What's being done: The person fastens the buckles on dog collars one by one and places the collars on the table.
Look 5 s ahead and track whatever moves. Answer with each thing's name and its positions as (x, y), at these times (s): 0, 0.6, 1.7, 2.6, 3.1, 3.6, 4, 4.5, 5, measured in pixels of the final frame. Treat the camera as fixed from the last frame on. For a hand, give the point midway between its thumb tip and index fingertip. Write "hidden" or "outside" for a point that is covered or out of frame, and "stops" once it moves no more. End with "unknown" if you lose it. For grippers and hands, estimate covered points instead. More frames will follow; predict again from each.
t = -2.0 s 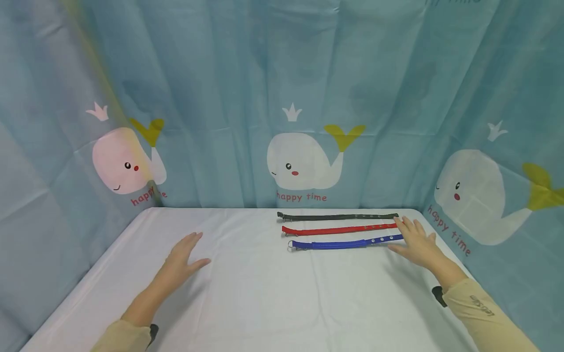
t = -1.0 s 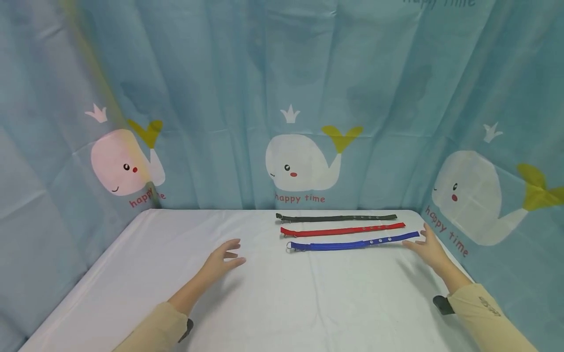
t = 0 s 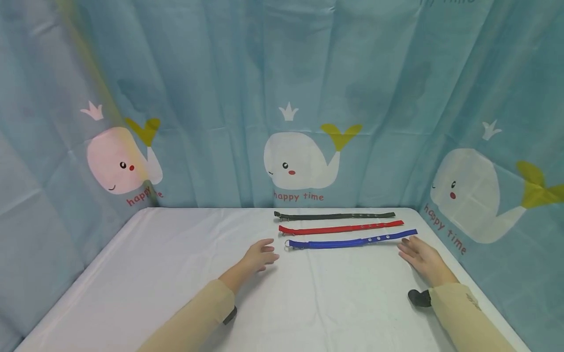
blue dog collar: (344, 243) (344, 243) (346, 244) (330, 256) (318, 263) (311, 263) (307, 268) (304, 276) (303, 282)
left hand: (270, 250) (284, 247) (289, 243) (273, 233) (261, 234) (256, 235) (253, 237) (252, 240) (254, 244)
right hand: (411, 239) (407, 239) (393, 240) (374, 228) (360, 231) (355, 233) (349, 234) (340, 235) (335, 241)

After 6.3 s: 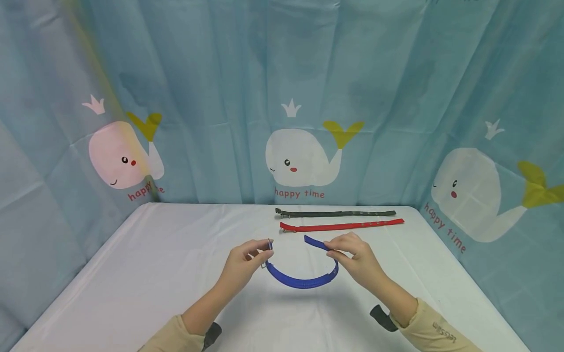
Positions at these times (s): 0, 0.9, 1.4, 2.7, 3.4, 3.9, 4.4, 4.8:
blue dog collar: (304, 283) (304, 285) (305, 287) (295, 277) (292, 275) (291, 275) (294, 272) (296, 276)
left hand: (268, 250) (277, 255) (281, 257) (285, 255) (288, 254) (295, 261) (297, 272) (302, 277)
right hand: (320, 251) (315, 258) (311, 261) (302, 264) (298, 264) (301, 254) (285, 268) (294, 253)

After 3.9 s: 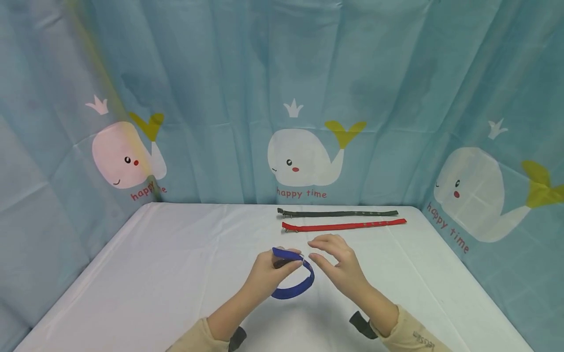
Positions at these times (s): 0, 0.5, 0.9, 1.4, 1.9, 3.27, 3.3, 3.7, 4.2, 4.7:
blue dog collar: (293, 275) (297, 272) (299, 276) (299, 271) (295, 251) (295, 257) (295, 258) (294, 263) stops
left hand: (297, 261) (299, 272) (305, 276) (304, 268) (288, 256) (285, 262) (285, 262) (289, 267) (287, 264) (287, 261)
right hand: (303, 254) (288, 267) (297, 252) (305, 244) (307, 254) (302, 262) (302, 262) (302, 266) (299, 260) (297, 258)

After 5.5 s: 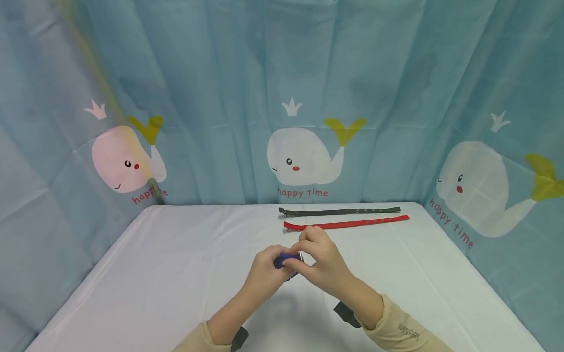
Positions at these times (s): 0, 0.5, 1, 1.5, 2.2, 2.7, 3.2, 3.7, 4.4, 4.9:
blue dog collar: (287, 263) (294, 271) (294, 269) (293, 270) (289, 267) (283, 265) (282, 258) (280, 260) (275, 270) (263, 270)
left hand: (292, 263) (298, 268) (290, 261) (290, 262) (285, 262) (281, 263) (283, 259) (283, 261) (278, 264) (262, 256)
right hand: (281, 261) (299, 237) (305, 234) (301, 239) (295, 248) (287, 262) (292, 266) (288, 264) (281, 264) (273, 262)

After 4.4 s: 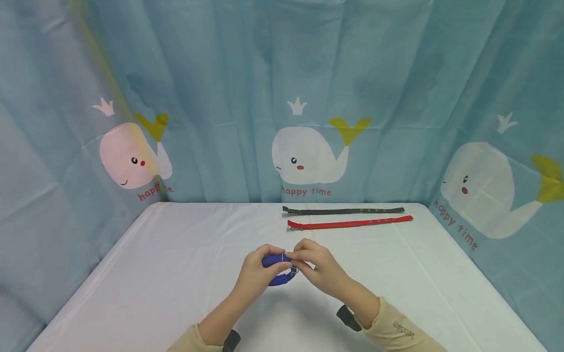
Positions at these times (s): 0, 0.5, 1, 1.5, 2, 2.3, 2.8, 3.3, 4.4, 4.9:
blue dog collar: (279, 267) (267, 267) (260, 254) (249, 242) (248, 234) (248, 226) (246, 219) stops
left hand: (282, 261) (266, 253) (240, 252) (234, 255) (234, 244) (233, 235) (231, 225) (233, 225) (223, 237) (229, 241)
right hand: (285, 261) (277, 259) (265, 267) (258, 253) (257, 240) (254, 235) (252, 230) (251, 228) (262, 237) (285, 240)

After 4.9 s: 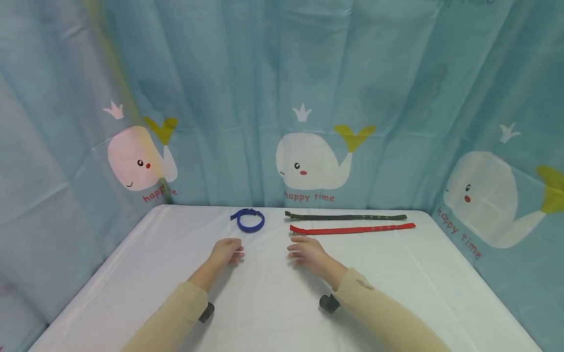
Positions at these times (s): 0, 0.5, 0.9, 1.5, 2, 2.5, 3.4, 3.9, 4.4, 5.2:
left hand: (232, 245) (242, 249) (250, 249) (264, 245) (273, 238) (279, 236) (286, 232) (288, 233) (290, 231) (281, 227)
right hand: (287, 244) (312, 245) (331, 243) (354, 240) (378, 239) (400, 237) (423, 225) (422, 223) (404, 224) (404, 225)

